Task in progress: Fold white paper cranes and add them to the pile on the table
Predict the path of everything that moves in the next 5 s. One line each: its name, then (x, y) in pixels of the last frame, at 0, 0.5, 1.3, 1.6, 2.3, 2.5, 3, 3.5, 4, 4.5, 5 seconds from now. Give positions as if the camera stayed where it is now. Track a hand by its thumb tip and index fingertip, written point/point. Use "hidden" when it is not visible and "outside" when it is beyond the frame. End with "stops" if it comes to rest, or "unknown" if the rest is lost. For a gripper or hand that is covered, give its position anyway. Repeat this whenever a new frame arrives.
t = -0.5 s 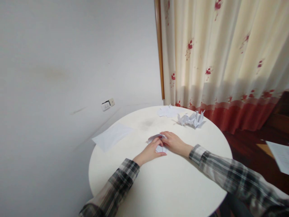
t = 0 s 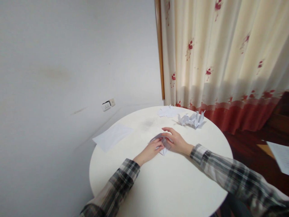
left hand: (165, 148)/(165, 150) (162, 147)/(164, 147) (162, 148)/(165, 148) (161, 147)/(165, 147) (161, 147)/(164, 147) (161, 148)/(164, 147) (160, 148)/(164, 147) (162, 148)/(165, 147) (165, 146)/(164, 142) (164, 139)/(162, 143) (162, 139)/(160, 142)
right hand: (167, 140)/(162, 136) (165, 142)/(165, 133) (165, 144)/(165, 133) (165, 146)/(164, 133) (164, 152)/(162, 135) (165, 153)/(162, 136) (165, 154)/(162, 135) (165, 141)/(164, 136) (164, 146)/(163, 134) (161, 146)/(160, 133) (161, 147)/(160, 134)

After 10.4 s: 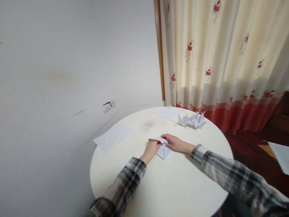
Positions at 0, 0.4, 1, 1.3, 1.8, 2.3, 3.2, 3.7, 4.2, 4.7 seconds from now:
left hand: (161, 143)/(164, 141) (163, 144)/(165, 141) (162, 144)/(164, 140) (162, 144)/(164, 140) (163, 144)/(165, 141) (163, 144)/(164, 143) (163, 148)/(167, 145) (163, 148)/(166, 147) (165, 147)/(165, 143) (165, 146)/(166, 141)

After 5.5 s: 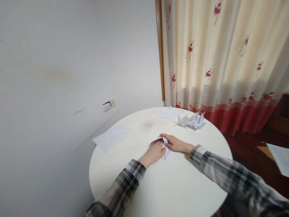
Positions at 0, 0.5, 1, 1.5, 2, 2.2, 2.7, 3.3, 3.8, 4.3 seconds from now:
left hand: (164, 148)/(166, 144) (165, 148)/(167, 143) (165, 148)/(166, 142) (165, 147)/(166, 143) (165, 147)/(165, 143) (165, 146)/(165, 142) (163, 142)/(163, 144) (163, 141)/(162, 142) (161, 144)/(162, 140) (161, 144)/(162, 141)

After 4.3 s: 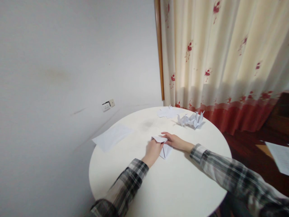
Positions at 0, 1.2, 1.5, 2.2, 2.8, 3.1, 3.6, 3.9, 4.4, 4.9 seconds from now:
left hand: (162, 143)/(163, 140) (166, 147)/(166, 142) (166, 147)/(166, 141) (165, 138)/(164, 137) (163, 136)/(163, 136) (164, 137)/(163, 137) (163, 135)/(160, 133) (164, 136)/(159, 132) (165, 137)/(164, 133) (166, 137)/(165, 134)
right hand: (166, 143)/(161, 134) (166, 143)/(162, 136) (167, 142)/(162, 138) (167, 143)/(163, 139) (166, 146)/(165, 144) (166, 148)/(165, 146) (167, 148)/(166, 147) (165, 146)/(166, 147) (165, 145)/(167, 147) (165, 146)/(168, 147)

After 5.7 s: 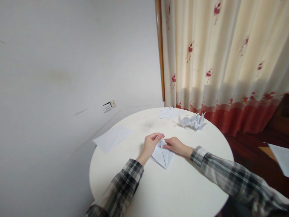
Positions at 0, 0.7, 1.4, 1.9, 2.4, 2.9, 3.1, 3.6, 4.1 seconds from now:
left hand: (163, 136)/(163, 135) (163, 135)/(164, 135) (161, 136)/(162, 135) (161, 135)/(161, 134) (162, 136)/(162, 135) (164, 138)/(165, 138) (166, 141)/(166, 139) (163, 142)/(164, 143) (164, 140)/(164, 143)

